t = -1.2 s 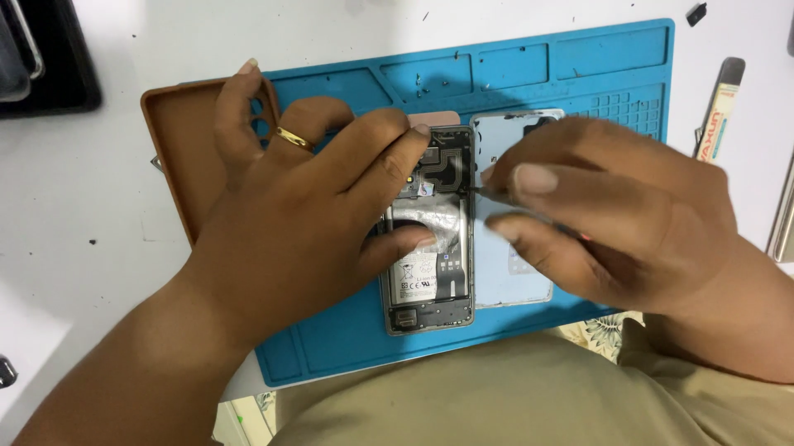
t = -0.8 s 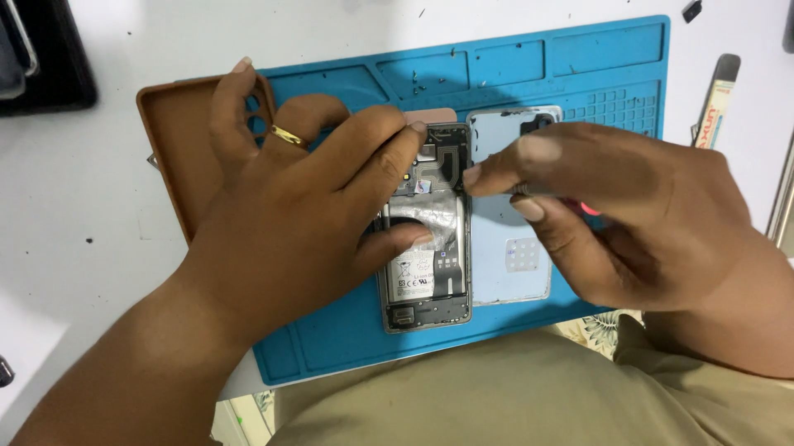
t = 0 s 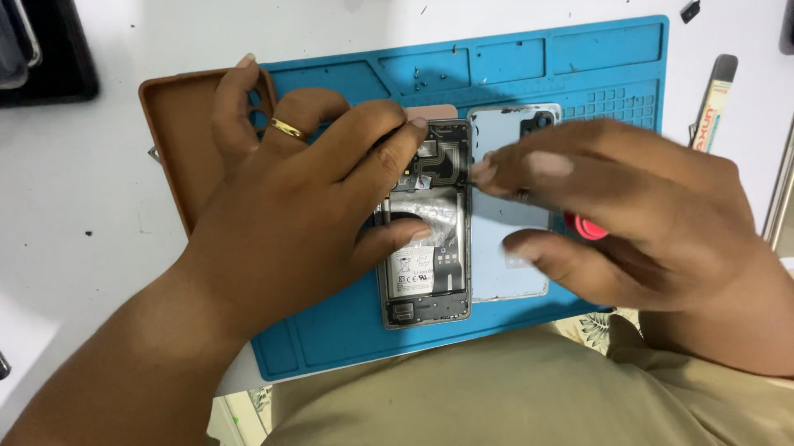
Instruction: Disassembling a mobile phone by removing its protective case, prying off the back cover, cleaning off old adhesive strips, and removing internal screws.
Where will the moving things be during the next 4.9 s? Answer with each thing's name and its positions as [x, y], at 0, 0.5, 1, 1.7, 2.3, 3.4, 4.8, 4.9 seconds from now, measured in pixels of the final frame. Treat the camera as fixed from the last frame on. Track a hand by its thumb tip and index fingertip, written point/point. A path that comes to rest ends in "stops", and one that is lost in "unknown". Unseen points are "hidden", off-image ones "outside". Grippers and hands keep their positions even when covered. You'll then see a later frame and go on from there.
red-capped precision screwdriver: [546, 208] [533, 202] [546, 210] [551, 182] [519, 209] [579, 149] [612, 44] [613, 56]
left hand: [423, 230]/[409, 136] [423, 231]/[409, 133] [422, 230]/[406, 136] [419, 233]/[405, 137] [418, 232]/[405, 136] [416, 233]/[405, 137] [225, 123]/[193, 111] outside
right hand: [527, 224]/[528, 168] [521, 213]/[525, 199] [537, 219]/[541, 169] [538, 190]/[595, 108] [504, 234]/[526, 212] [555, 175]/[686, 52] [584, 69]/[594, 6] [578, 76]/[597, 16]

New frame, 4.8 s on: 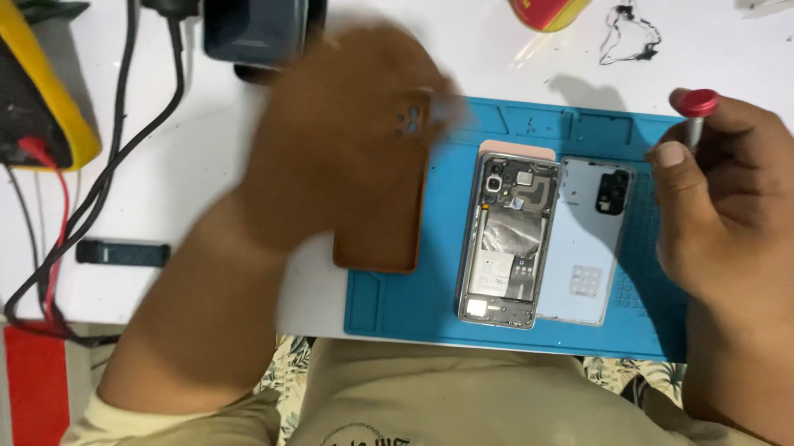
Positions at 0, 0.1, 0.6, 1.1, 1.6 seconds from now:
red-capped precision screwdriver: [693, 131] [693, 140] [699, 166] [657, 229] [654, 212]
small metal piece: [339, 137] [339, 137] [348, 133] [451, 165] [594, 210]
left hand: [441, 120]/[419, 110] [304, 1]/[276, 66] [332, 132]/[334, 136] [550, 206]/[603, 215] [583, 219]/[598, 225]
right hand: [669, 145]/[682, 105] [663, 149]/[683, 112] [666, 166]/[693, 131] [596, 239]/[602, 212] [585, 220]/[594, 218]

